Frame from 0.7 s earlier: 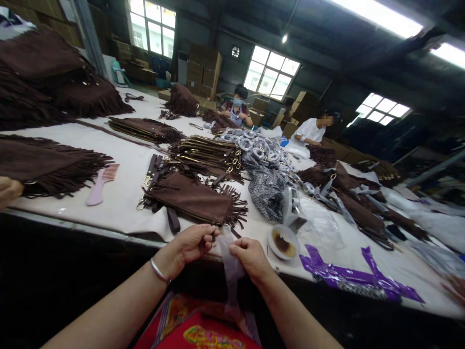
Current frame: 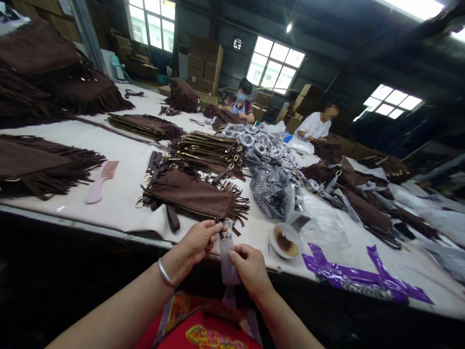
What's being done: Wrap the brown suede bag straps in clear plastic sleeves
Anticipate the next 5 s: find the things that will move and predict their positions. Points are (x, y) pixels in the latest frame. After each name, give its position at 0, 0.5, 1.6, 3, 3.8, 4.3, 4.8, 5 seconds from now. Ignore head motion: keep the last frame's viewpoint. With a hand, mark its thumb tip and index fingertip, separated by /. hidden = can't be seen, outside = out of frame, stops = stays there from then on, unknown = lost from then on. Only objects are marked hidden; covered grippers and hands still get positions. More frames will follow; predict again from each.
clear plastic sleeve: (228, 260) (221, 251) (213, 254) (214, 241) (204, 239) (200, 242) (191, 247) (185, 252)
left hand: (224, 224)/(224, 229) (220, 227)/(216, 239) (207, 241)/(205, 253) (217, 227)/(214, 234) (213, 222)/(211, 238) (208, 233)/(207, 243) (201, 239)/(204, 250) (200, 245)/(200, 252)
right hand: (229, 250)/(228, 256) (224, 236)/(224, 244) (217, 245)/(219, 253) (216, 250)/(208, 244) (218, 231)/(214, 233) (218, 235)/(216, 227) (210, 237)/(206, 231) (211, 234)/(207, 230)

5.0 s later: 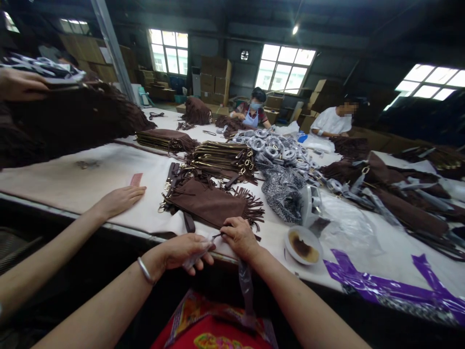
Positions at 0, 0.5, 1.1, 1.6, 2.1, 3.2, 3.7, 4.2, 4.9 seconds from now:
clear plastic sleeve: (200, 252) (195, 250) (205, 243) (213, 241) (216, 239) (220, 236) (224, 232) (223, 239) (224, 239)
left hand: (212, 245)/(213, 252) (209, 245)/(211, 248) (210, 242)/(208, 252) (216, 237)/(213, 248) (221, 242)/(216, 245) (225, 239)/(218, 242) (221, 236)/(222, 241) (230, 238)/(223, 246) (227, 240)/(222, 246)
right hand: (223, 236)/(220, 232) (222, 236)/(220, 233) (222, 236)/(219, 234) (223, 237)/(220, 233) (224, 235)/(222, 236) (229, 228)/(228, 232) (236, 223)/(233, 225) (229, 236)/(227, 237) (234, 236)/(231, 238)

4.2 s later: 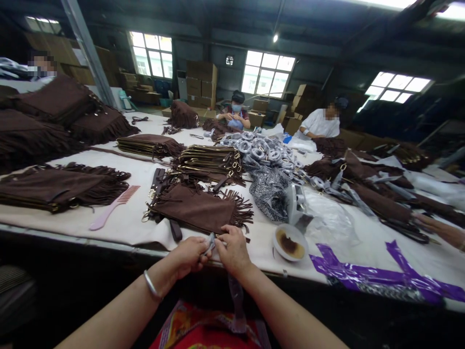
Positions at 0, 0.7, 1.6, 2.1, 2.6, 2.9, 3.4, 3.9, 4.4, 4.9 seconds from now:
clear plastic sleeve: (211, 244) (212, 244) (212, 247) (205, 254) (207, 255) (211, 244) (208, 246) (211, 247) (209, 249) (207, 255)
left hand: (217, 242)/(211, 251) (215, 245)/(211, 251) (214, 243)/(211, 252) (209, 233)/(216, 243) (210, 242)/(211, 246) (205, 239)/(208, 243) (213, 250)/(208, 250) (210, 250)/(210, 253) (213, 251)/(213, 257) (213, 246)/(211, 256)
right hand: (217, 241)/(216, 242) (222, 240)/(219, 242) (225, 241)/(222, 229) (219, 236)/(214, 234) (220, 240)/(214, 237) (220, 244)/(215, 240) (216, 242)/(214, 246) (214, 238)/(216, 245) (213, 242)/(213, 244) (215, 252)/(206, 245)

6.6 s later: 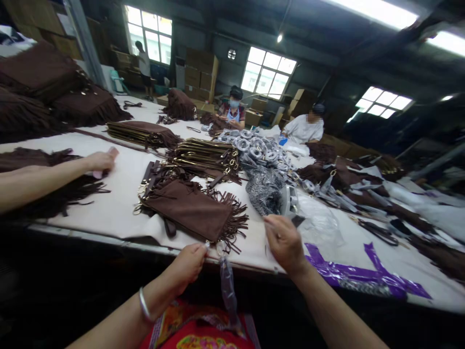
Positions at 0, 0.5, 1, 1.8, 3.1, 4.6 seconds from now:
clear plastic sleeve: (207, 245) (208, 243) (206, 246) (202, 250) (200, 249) (198, 254)

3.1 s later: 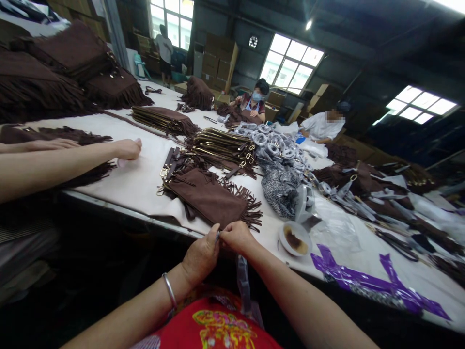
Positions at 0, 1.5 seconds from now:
left hand: (217, 241)/(217, 228) (218, 238)/(217, 249)
right hand: (223, 235)/(221, 242) (229, 243)/(225, 249)

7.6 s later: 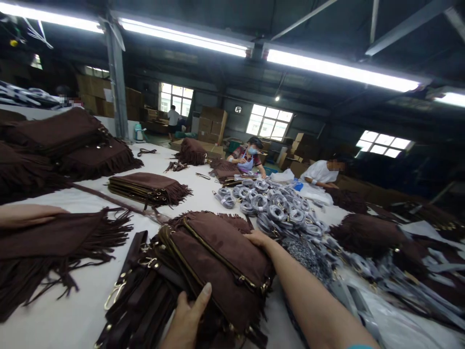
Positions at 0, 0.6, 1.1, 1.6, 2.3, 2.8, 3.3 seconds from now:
stack of brown suede bags: (218, 267) (216, 311) (223, 337) (232, 336) stops
right hand: (240, 237)/(245, 236) (253, 330)/(253, 334) outside outside outside unknown

